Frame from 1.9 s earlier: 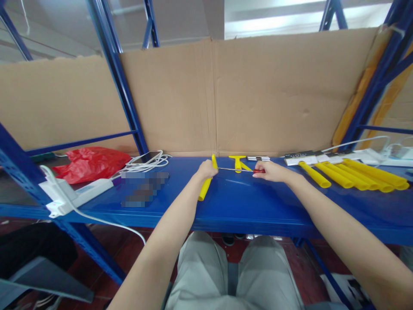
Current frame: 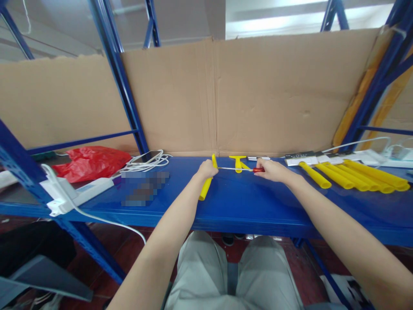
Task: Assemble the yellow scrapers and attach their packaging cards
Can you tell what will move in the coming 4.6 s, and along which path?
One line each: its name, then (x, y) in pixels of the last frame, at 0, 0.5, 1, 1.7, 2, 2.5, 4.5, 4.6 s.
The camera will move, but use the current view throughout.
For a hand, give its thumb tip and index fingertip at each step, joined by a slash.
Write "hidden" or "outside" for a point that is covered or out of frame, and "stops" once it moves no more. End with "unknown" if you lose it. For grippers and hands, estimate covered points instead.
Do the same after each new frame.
yellow scraper with handle: (208, 179) (209, 180) (208, 179) (210, 179) (210, 177) (211, 178) (222, 178) (221, 177)
red-handled screwdriver: (250, 170) (251, 171) (251, 170) (251, 171) (250, 172) (252, 175) (258, 174) (258, 174)
left hand: (214, 172)/(213, 171) (215, 172)/(213, 172) (215, 172)/(213, 171) (218, 169)/(218, 168) (217, 163)/(216, 160) (218, 165)/(218, 156) (231, 173)/(239, 166) (231, 173)/(238, 166)
right hand: (256, 172)/(257, 170) (255, 174)/(256, 172) (254, 174)/(255, 173) (254, 174)/(255, 176) (254, 175)/(255, 177) (257, 179)/(257, 178) (272, 166)/(267, 165) unknown

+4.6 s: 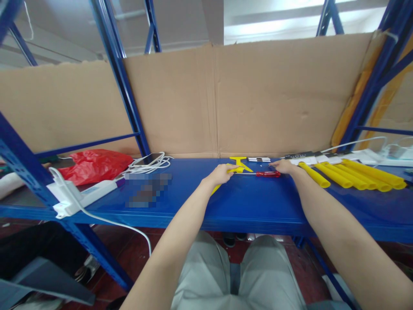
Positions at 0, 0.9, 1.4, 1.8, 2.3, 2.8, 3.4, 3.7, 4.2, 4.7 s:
small silver screw: (269, 166) (273, 167) (268, 159) (252, 159) (242, 160) (240, 162) (237, 163) (237, 162) (238, 161) hidden
left hand: (232, 173)/(239, 167) (232, 173)/(237, 166) (229, 170)/(238, 164) (231, 168)/(238, 161) (232, 163)/(231, 155) (234, 169)/(234, 164) (238, 169)/(238, 164) (239, 169)/(238, 165) (241, 169)/(238, 165) (230, 165)/(227, 158)

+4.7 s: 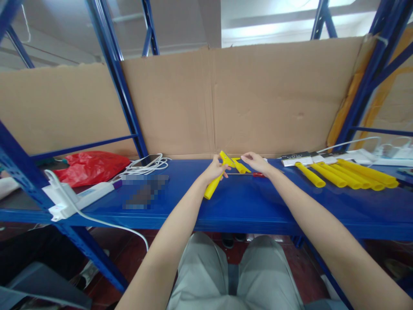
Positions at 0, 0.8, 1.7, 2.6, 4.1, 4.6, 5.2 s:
yellow scraper with handle: (217, 177) (212, 177) (212, 178) (212, 178) stops
red-handled screwdriver: (255, 175) (250, 174) (252, 165) (252, 165) (251, 164) (249, 163) (247, 162)
left hand: (228, 166)/(225, 159) (219, 169)/(216, 162) (219, 169)/(216, 162) (219, 169)/(216, 162) (218, 170)/(215, 162) stops
right hand: (240, 158)/(240, 159) (256, 178)/(255, 176) (257, 171)/(258, 168) (255, 171)/(257, 168) (255, 168)/(256, 169) (253, 167)/(254, 164) (252, 167)/(252, 163)

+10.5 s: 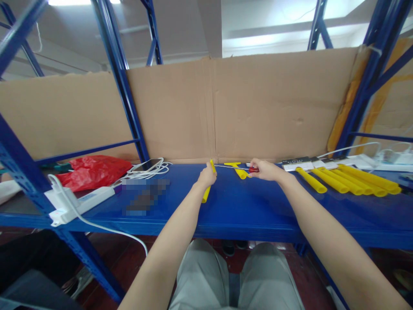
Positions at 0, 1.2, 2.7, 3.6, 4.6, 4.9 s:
red-handled screwdriver: (246, 169) (246, 170) (246, 170) (246, 171) (257, 176) (263, 178)
right hand: (251, 173)/(250, 169) (250, 176)/(252, 174) (250, 175)/(252, 173) (250, 176)/(251, 174) (261, 179)/(263, 180) (269, 181)/(270, 183)

